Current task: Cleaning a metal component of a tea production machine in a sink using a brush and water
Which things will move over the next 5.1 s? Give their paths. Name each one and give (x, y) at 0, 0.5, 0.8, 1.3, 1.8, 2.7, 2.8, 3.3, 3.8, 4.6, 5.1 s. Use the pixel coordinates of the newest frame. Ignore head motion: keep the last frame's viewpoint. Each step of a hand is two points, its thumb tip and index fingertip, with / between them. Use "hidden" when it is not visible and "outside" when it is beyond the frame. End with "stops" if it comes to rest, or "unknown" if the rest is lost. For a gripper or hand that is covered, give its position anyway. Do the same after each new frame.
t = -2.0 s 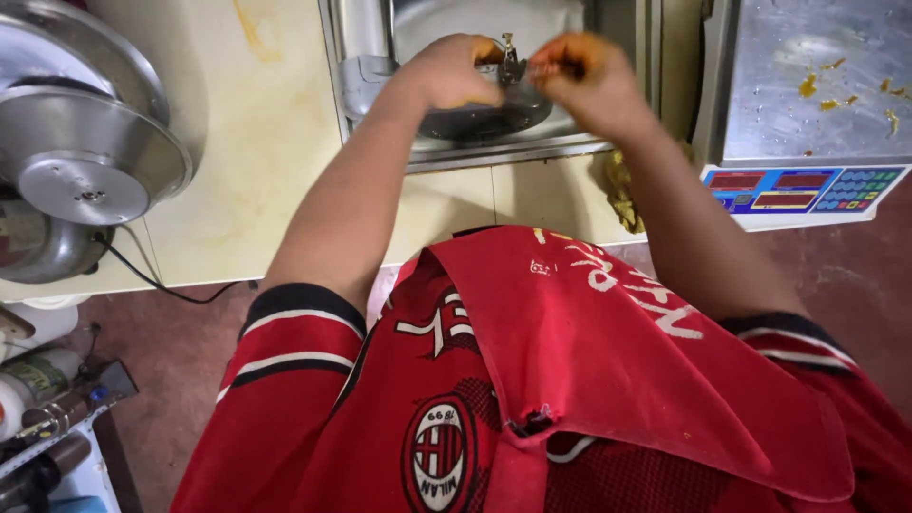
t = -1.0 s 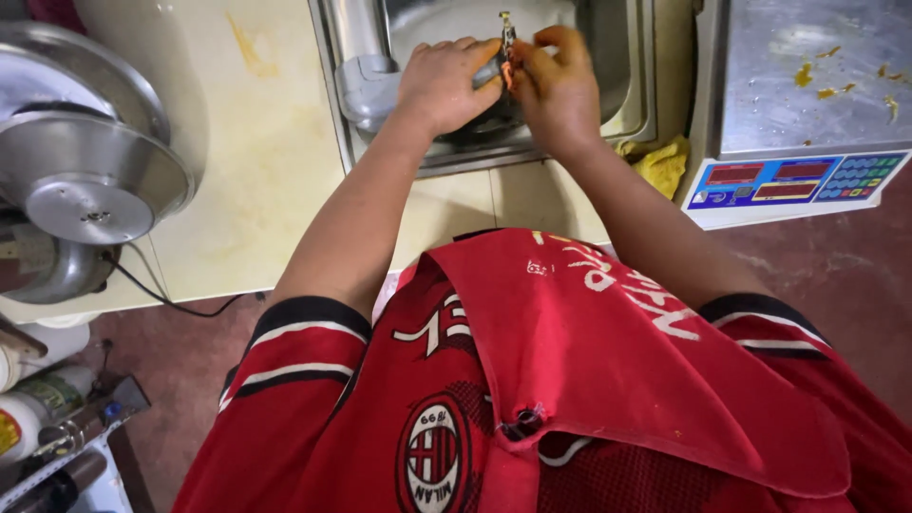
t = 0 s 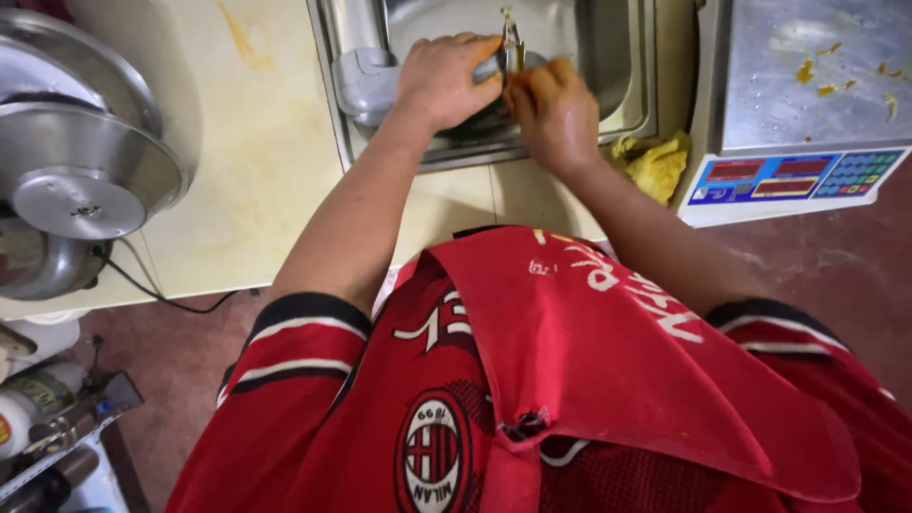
small orange scrubbing cloth: (510, 90) (515, 111) (511, 105) (525, 62) (509, 92) (508, 66) (504, 67) (528, 12) (526, 5) (508, 21) (512, 26)
left hand: (500, 75)/(499, 35) (493, 77)/(495, 39) (493, 78)/(496, 41) (490, 81)/(494, 44) (496, 80)/(492, 40) (490, 76)/(493, 40) (493, 76)/(493, 34) (500, 73)/(496, 20) (505, 80)/(493, 49) stops
right hand: (518, 81)/(520, 78) (524, 100)/(517, 92) (514, 113)/(512, 90) (526, 60)/(533, 51) (506, 109)/(513, 80) (507, 68)/(508, 60) (504, 73)/(511, 68) (526, 23)/(525, 5) (524, 7)/(521, 4) (501, 23)/(516, 17) (511, 26)/(519, 4)

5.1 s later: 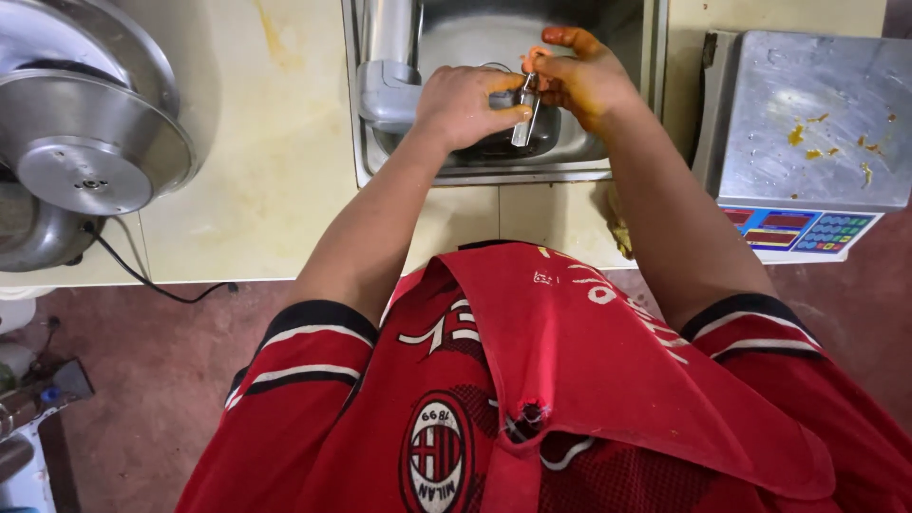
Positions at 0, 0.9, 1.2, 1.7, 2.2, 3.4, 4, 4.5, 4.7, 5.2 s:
small orange scrubbing cloth: (537, 61) (548, 60) (557, 56) (542, 64) (541, 71) (544, 49) (541, 52) (545, 54) (561, 50) (553, 66)
left hand: (529, 110)/(520, 86) (528, 101)/(520, 77) (530, 93)/(534, 73) (528, 88)/(522, 90) (528, 93)/(514, 103) (526, 89)/(515, 97) (528, 91)/(518, 100) (528, 92)/(517, 99) (531, 91)/(524, 93) (529, 88)/(522, 92)
right hand: (537, 61)/(546, 43) (533, 58)/(534, 50) (561, 47)/(552, 43) (553, 73)/(537, 42) (540, 64)/(531, 60) (545, 57)/(538, 56) (540, 59)/(539, 57) (541, 64)/(546, 58) (554, 51)/(559, 48) (576, 56)/(549, 68)

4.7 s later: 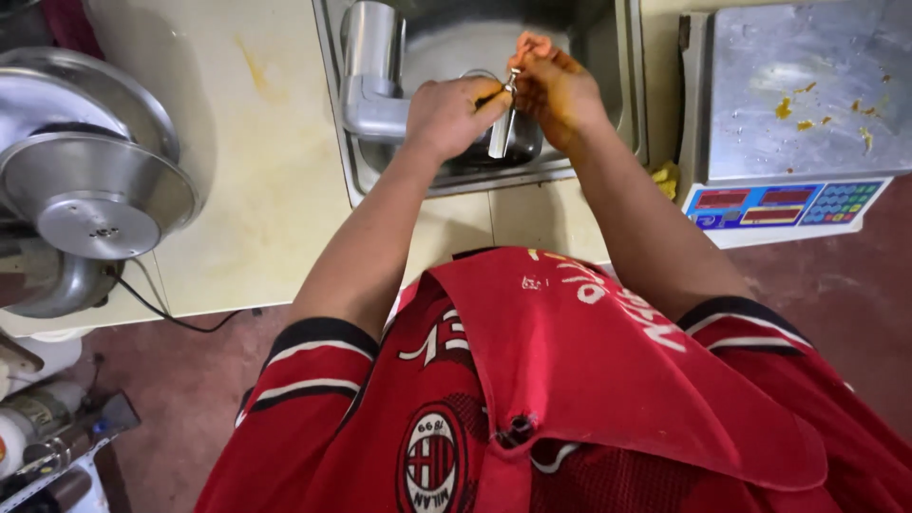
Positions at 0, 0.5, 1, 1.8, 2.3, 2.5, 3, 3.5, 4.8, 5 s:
small orange scrubbing cloth: (532, 50) (525, 67) (532, 69) (511, 83) (523, 89) (541, 86) (527, 102) (514, 76) (537, 81) (534, 56)
left hand: (504, 94)/(500, 96) (503, 91)/(498, 95) (501, 90)/(493, 99) (497, 97)/(485, 109) (498, 93)/(489, 104) (502, 90)/(498, 87) (504, 92)/(492, 98) stops
right hand: (525, 51)/(530, 48) (545, 54)/(522, 69) (532, 76)/(538, 64) (509, 84)/(511, 87) (526, 84)/(530, 78) (540, 82)/(538, 65) (514, 99)/(521, 95) (508, 79)/(514, 72) (525, 75)/(528, 72) (533, 38)/(517, 48)

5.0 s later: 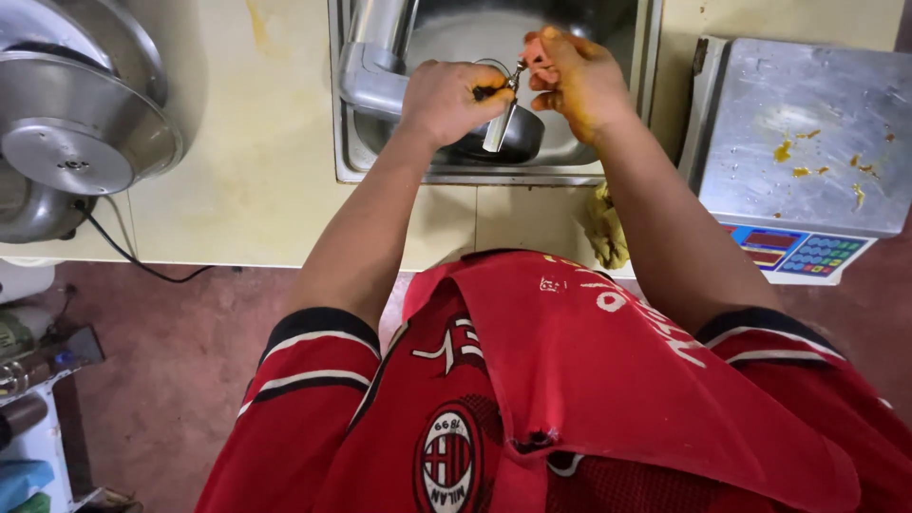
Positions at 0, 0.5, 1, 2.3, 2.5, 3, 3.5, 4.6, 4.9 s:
small orange scrubbing cloth: (537, 58) (524, 67) (521, 77) (508, 85) (505, 90) (506, 90) (510, 85) (527, 84) (521, 77)
right hand: (539, 39)/(522, 46) (523, 58)/(514, 61) (520, 55)/(516, 54) (502, 70)/(516, 70) (498, 69)/(504, 78) (500, 72)/(507, 79) (511, 84)/(509, 80) (522, 71)/(525, 68) (516, 63)/(517, 61)

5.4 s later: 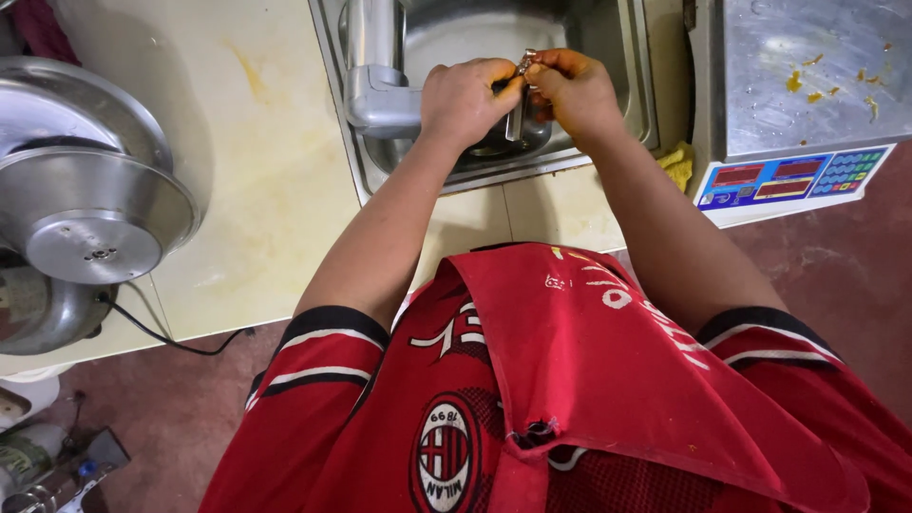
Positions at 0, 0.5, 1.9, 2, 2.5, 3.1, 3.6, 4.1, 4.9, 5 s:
small orange scrubbing cloth: (537, 78) (543, 76) (540, 73) (544, 73) (541, 78) (539, 61) (543, 56) (541, 67) (539, 59) (542, 57)
left hand: (516, 81)/(499, 98) (514, 83)/(502, 94) (516, 85)/(511, 85) stops
right hand: (530, 70)/(528, 67) (533, 71)/(535, 70) (531, 53)/(527, 62) (537, 54)/(530, 56) (529, 58)/(528, 64) (527, 59)/(529, 66) (543, 45)/(529, 41) (532, 59)/(526, 70) (527, 74)/(524, 66) (526, 73)/(528, 64)

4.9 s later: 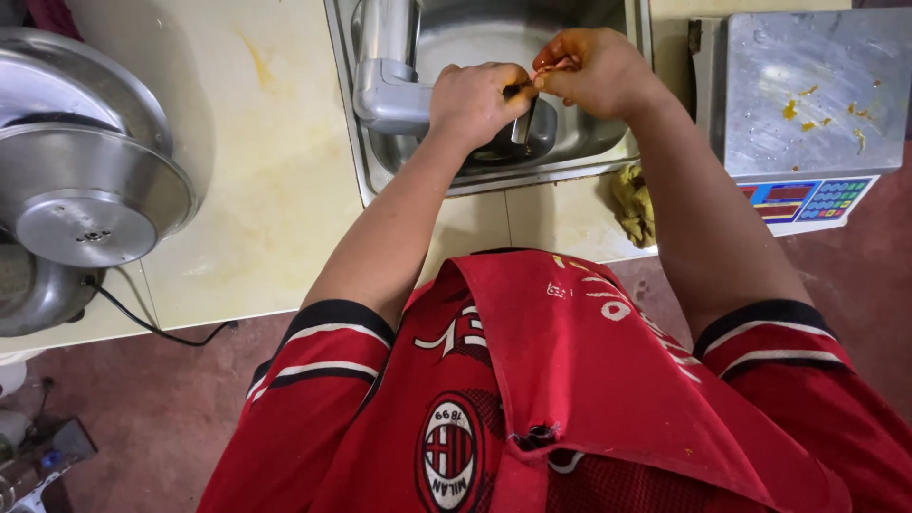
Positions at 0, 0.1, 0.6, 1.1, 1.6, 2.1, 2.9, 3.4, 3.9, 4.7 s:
grey metal machine housing with latch: (465, 97) (466, 97) (465, 99) (459, 98) (461, 97) (462, 96) (466, 96) (468, 89) (487, 94) (539, 77)
small orange scrubbing cloth: (553, 68) (556, 67) (560, 76) (542, 68) (546, 84) (526, 120) (578, 122) (527, 99) (532, 91) hidden
left hand: (529, 92)/(522, 91) (529, 90)/(518, 93) (527, 90)/(516, 95) (527, 97)/(510, 92) (530, 71)/(511, 91) (529, 60)/(511, 85) (497, 53)/(508, 44) (495, 94)/(503, 57) (495, 109)/(507, 94) (462, 64)/(455, 73)
right hand: (541, 82)/(538, 74) (539, 81)/(542, 72) (552, 65)/(556, 60) (525, 72)/(547, 61) (548, 71)/(554, 69) (525, 124)/(523, 116) (582, 127)/(578, 120) (537, 108)/(535, 92) (553, 95)/(542, 79) (639, 51)/(614, 63)

